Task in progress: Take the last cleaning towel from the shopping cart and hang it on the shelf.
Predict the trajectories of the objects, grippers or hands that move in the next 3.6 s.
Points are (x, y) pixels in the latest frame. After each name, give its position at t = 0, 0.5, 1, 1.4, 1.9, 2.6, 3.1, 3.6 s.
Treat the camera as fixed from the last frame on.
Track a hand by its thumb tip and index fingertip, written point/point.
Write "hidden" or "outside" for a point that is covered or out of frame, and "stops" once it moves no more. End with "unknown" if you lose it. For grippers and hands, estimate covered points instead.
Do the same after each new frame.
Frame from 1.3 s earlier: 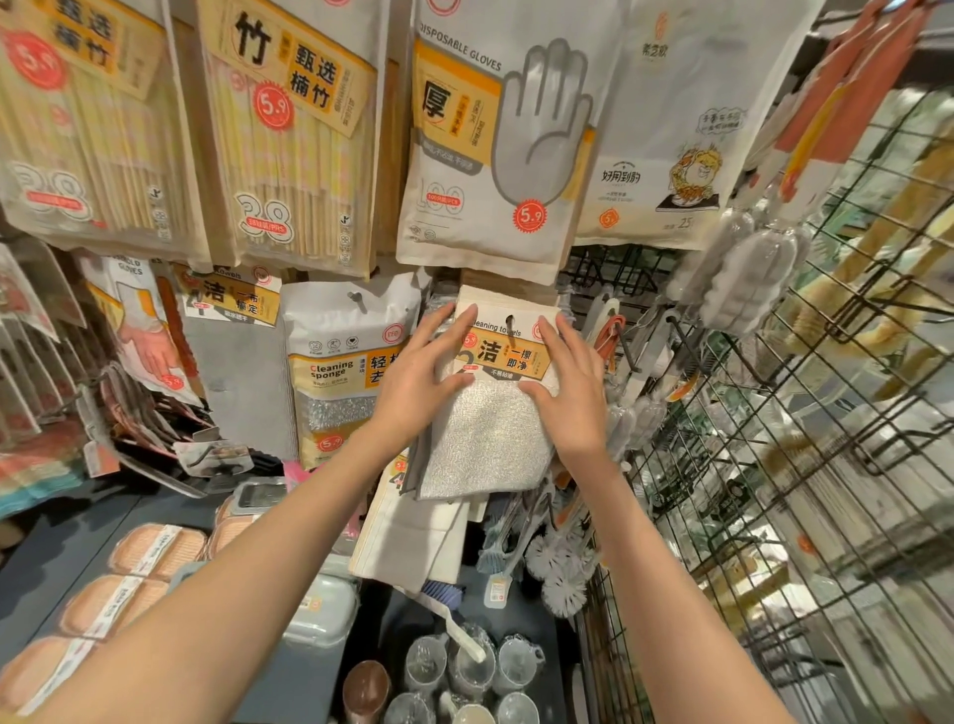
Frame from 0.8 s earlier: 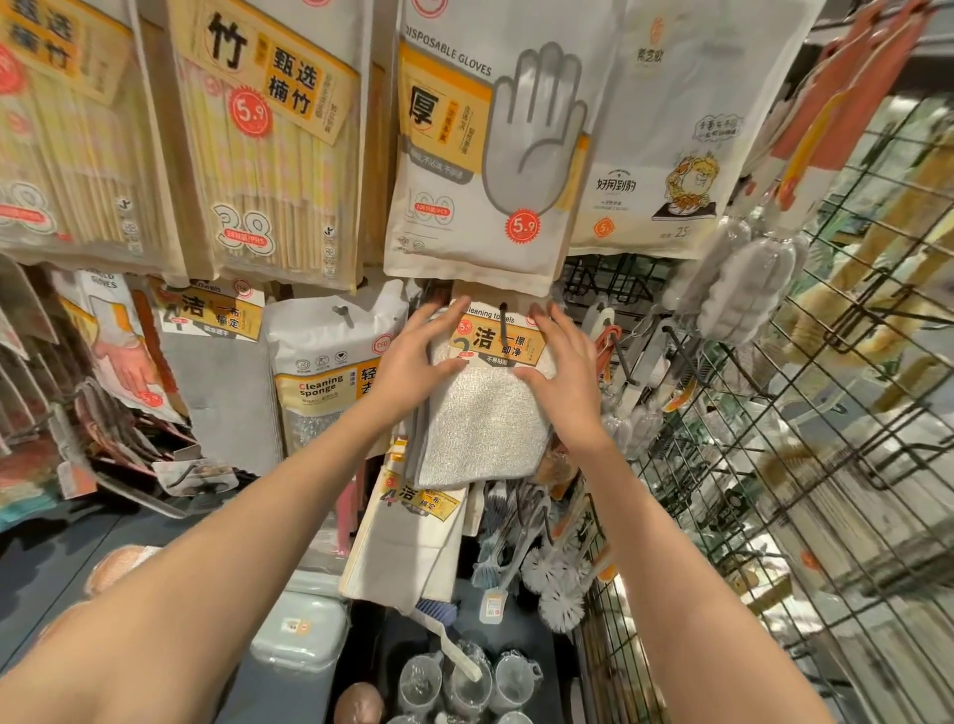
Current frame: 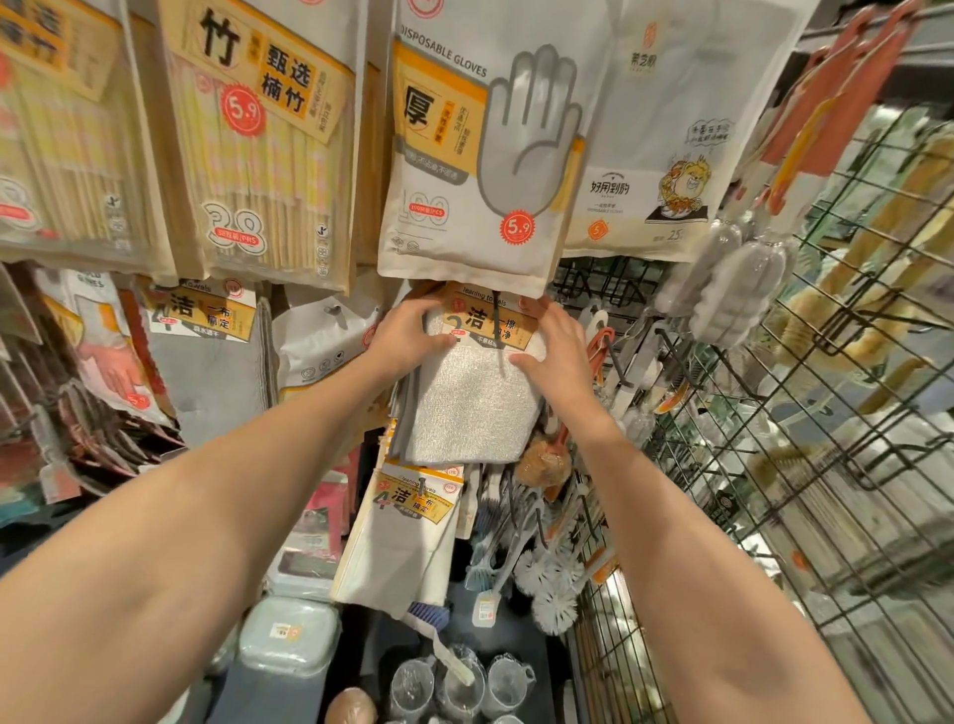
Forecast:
white cleaning towel pack with yellow label: (400, 537) (400, 537) (400, 537) (408, 529) (410, 523) (414, 517) (414, 518) (399, 540)
left hand: (458, 340)/(450, 309) (443, 359)/(449, 297) (404, 483)/(416, 433) (410, 529)/(388, 463) (418, 537)/(387, 466) (428, 517)/(412, 462) (430, 510)/(409, 456) (423, 538)/(405, 477)
right hand: (510, 352)/(533, 300) (503, 396)/(524, 325) (451, 515)/(474, 461) (439, 528)/(457, 485) (414, 532)/(450, 475) (420, 513)/(450, 461) (422, 511)/(454, 458) (438, 558)/(462, 488)

